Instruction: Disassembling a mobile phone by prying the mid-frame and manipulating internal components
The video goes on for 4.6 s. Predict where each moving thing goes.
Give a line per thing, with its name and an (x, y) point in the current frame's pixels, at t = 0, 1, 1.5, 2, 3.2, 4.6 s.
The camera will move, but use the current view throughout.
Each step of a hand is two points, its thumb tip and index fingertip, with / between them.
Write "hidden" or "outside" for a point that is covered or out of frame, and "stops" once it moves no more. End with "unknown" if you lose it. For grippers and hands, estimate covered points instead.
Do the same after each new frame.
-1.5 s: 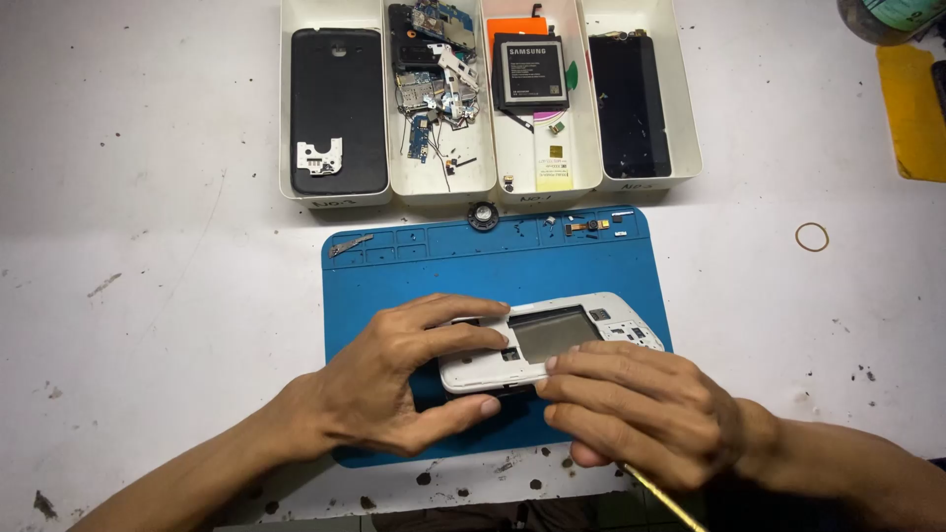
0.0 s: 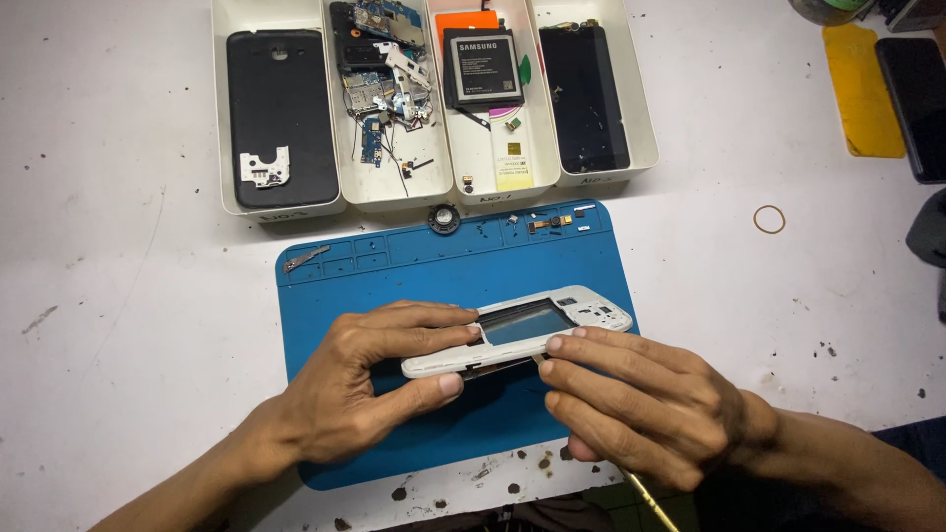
white phone mid-frame: (514, 334) (514, 356) (497, 361) (487, 346) (488, 326) (501, 341)
phone body with blue circuit board: (520, 325) (525, 352) (507, 358) (496, 343) (498, 320) (515, 330)
thin metal pry tool: (639, 486) (639, 486) (795, 357) (598, 457) (646, 441) (638, 451)
small black screwdriver: hidden hidden (579, 424) (550, 442) (650, 341) (650, 341)
left hand: (459, 381)/(483, 335) (466, 409)/(492, 359) (425, 421)/(469, 351) (423, 404)/(461, 340) (423, 369)/(448, 308) (464, 411)/(455, 328)
right hand: (564, 450)/(550, 397) (577, 478)/(559, 445) (699, 351)/(673, 338) (580, 469)/(567, 445) (599, 429)/(608, 421) (580, 413)/(581, 397)

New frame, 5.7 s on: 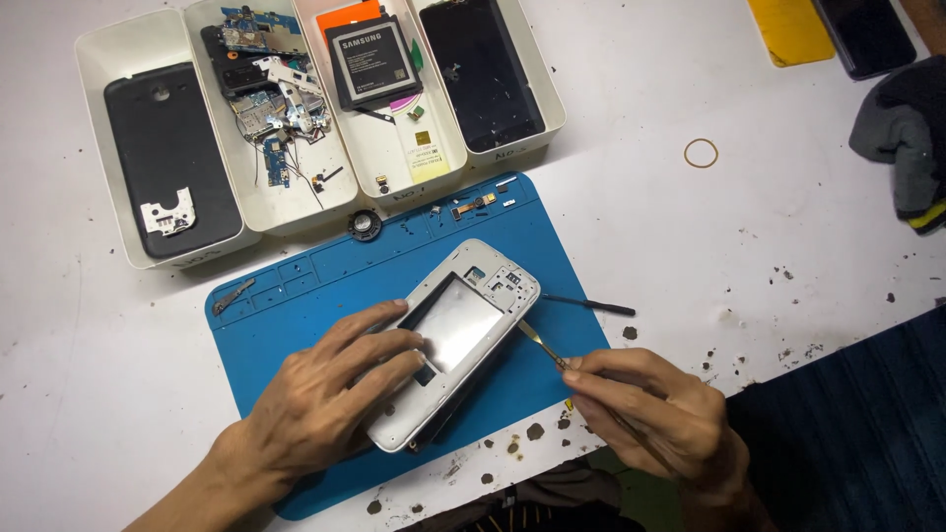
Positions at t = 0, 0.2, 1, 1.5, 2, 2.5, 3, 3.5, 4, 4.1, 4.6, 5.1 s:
white phone mid-frame: (448, 343) (445, 342) (432, 348) (453, 338) (436, 348) (431, 353) (441, 349) (431, 346) (431, 346) (431, 345) (447, 347) (452, 345)
phone body with blue circuit board: (455, 327) (453, 324) (444, 331) (456, 334) (434, 340) (433, 347) (441, 348) (431, 335) (431, 335) (431, 334) (446, 344) (452, 342)
thin metal pry tool: (599, 396) (601, 392) (577, 408) (561, 412) (519, 333) (496, 323) (500, 336) (511, 328) (506, 327) stops
left hand: (403, 380)/(417, 354) (408, 385)/(420, 348) (452, 435)/(422, 317) (477, 375)/(462, 236) (459, 373)/(444, 236) (454, 376)/(441, 265) (462, 365)/(442, 263) (452, 360)/(440, 279) (451, 357)/(439, 284) (449, 359)/(441, 276) (467, 368)/(444, 267) (470, 375)/(466, 274)
right hand: (577, 398)/(567, 371) (572, 391)/(575, 366) (541, 392)/(530, 369) (585, 415)/(530, 382) (539, 348)/(522, 323) (546, 344)/(503, 316) (550, 348)/(512, 332) (556, 351)/(530, 325) (538, 345)/(519, 322) (541, 345)/(519, 321) (554, 349)/(509, 324) (544, 368)/(509, 327)

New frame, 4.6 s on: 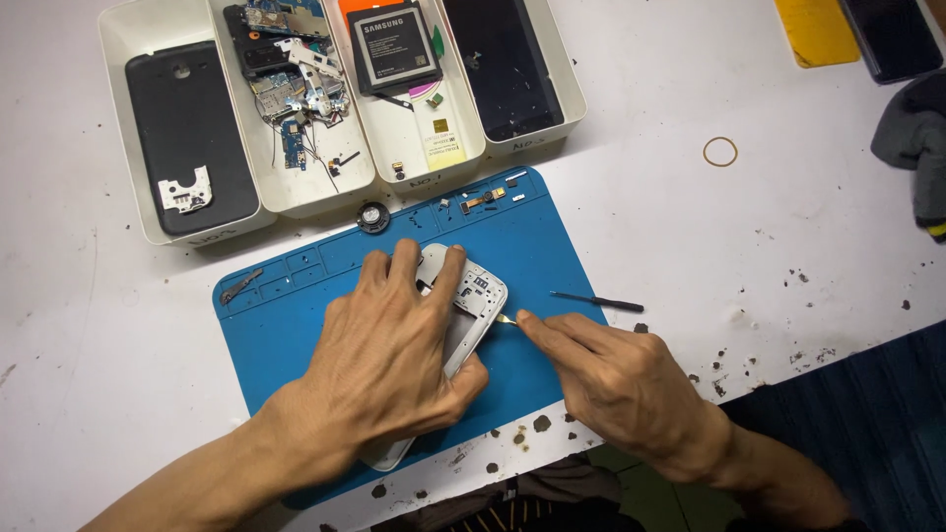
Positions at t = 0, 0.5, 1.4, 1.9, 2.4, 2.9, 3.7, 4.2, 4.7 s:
left hand: (477, 356)/(457, 254) (480, 363)/(479, 263) (481, 353)/(478, 264) (476, 350)/(480, 265) (484, 358)/(480, 260) (485, 359)/(484, 263) (483, 361)/(484, 264) (485, 356)/(485, 266) (486, 356)/(484, 273)
right hand: (564, 341)/(520, 314) (554, 360)/(520, 317) (566, 334)/(529, 309) (568, 329)/(533, 312) (561, 327)/(516, 303) (557, 345)/(516, 305) (559, 338)/(534, 321) (554, 319)/(549, 324) (556, 306)/(583, 335)

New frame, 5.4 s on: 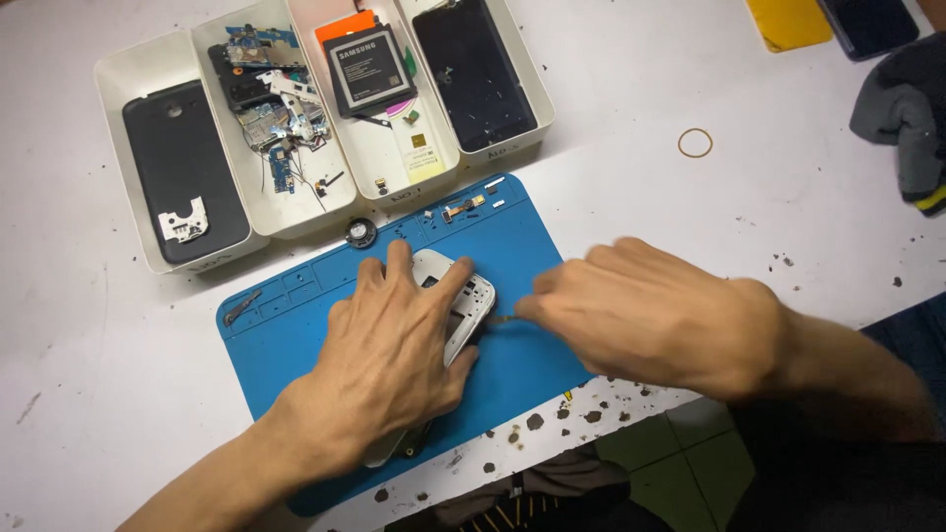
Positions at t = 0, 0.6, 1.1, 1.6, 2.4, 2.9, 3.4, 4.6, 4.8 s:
white phone mid-frame: (454, 328) (447, 332) (421, 356) (404, 329) (397, 333) (400, 339) (403, 338) (414, 350) (418, 356)
phone body with blue circuit board: (449, 328) (451, 338) (417, 326) stops
thin metal pry tool: (506, 319) (545, 235) (557, 239) (570, 243) stops
left hand: (478, 356)/(468, 262) (489, 359)/(439, 263) (444, 444)/(363, 303) (371, 408)/(361, 302) (320, 413)/(320, 345) (317, 361)/(333, 331) (318, 344)/(347, 349) (335, 350)/(363, 320) (340, 351)/(374, 325)
right hand: (568, 307)/(564, 331) (567, 245)/(548, 224) (531, 308)/(482, 236) (482, 359)/(434, 250) (479, 297)/(442, 288) (475, 322)/(446, 304) (460, 295)/(442, 299) (469, 287)/(438, 281) (474, 295)/(447, 285)

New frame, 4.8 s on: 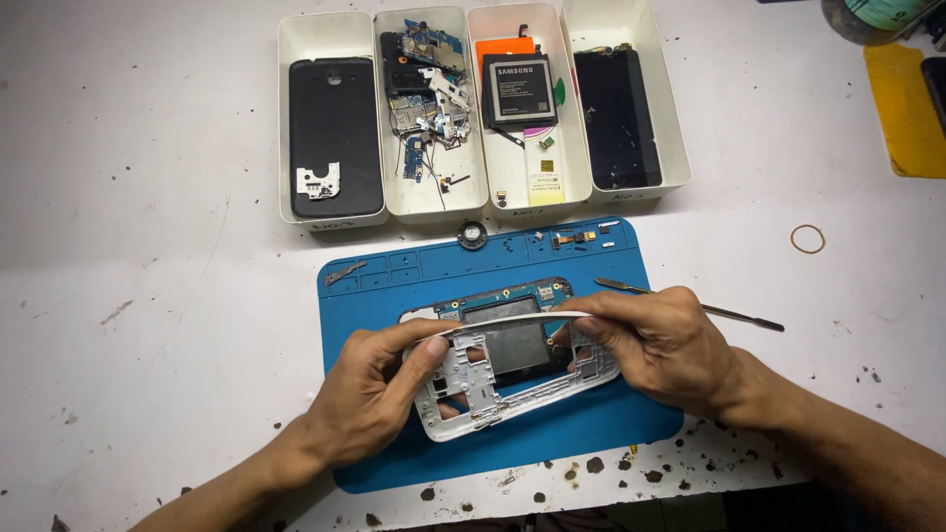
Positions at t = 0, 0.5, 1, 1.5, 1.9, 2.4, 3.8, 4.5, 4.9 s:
white phone mid-frame: (510, 371) (508, 367) (555, 295) (578, 267) (526, 323) (514, 292) (506, 273) (504, 292) (496, 330)
left hand: (440, 346)/(470, 329) (439, 348)/(464, 325) (353, 303)/(381, 242) (374, 305)/(355, 250) (422, 353)/(427, 327) (404, 335)/(398, 303) (389, 332)/(396, 303) (405, 326)/(418, 305) (394, 374)/(406, 348)
right hand: (582, 327)/(554, 311) (578, 338)/(541, 330) (658, 254)/(627, 247) (667, 222)/(629, 212) (663, 250)/(571, 252) (610, 306)/(609, 280) (626, 315)/(612, 292) (601, 303)/(587, 275) (600, 326)/(587, 297)

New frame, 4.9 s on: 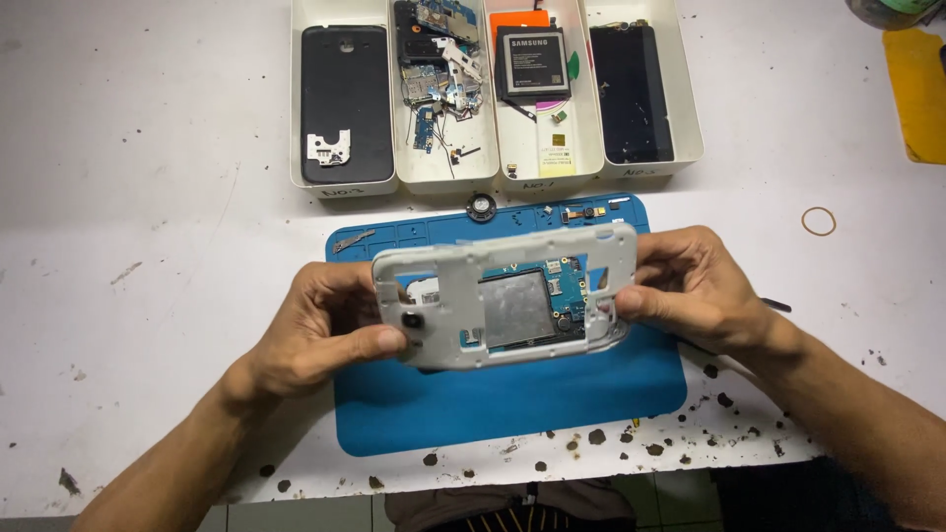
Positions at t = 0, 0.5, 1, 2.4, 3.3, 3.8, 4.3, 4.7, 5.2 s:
white phone mid-frame: (506, 297) (508, 266) (514, 271) (497, 314) (503, 308) (513, 314) (511, 312) (516, 287) (515, 281)
left hand: (404, 335)/(416, 311) (401, 282)/(423, 269) (401, 294)/(418, 281) (446, 308)/(463, 281) (426, 308)/(447, 286) (440, 315)/(462, 276) (435, 302)/(458, 286) (434, 309)/(456, 288) (431, 292)/(455, 291)
right hand: (608, 297)/(596, 268) (608, 272)/(594, 247) (616, 279)/(610, 263) (593, 294)/(559, 270) (601, 279)/(580, 261) (614, 272)/(590, 256) (603, 278)/(580, 255) (610, 256)/(586, 235) (587, 275)/(569, 253)

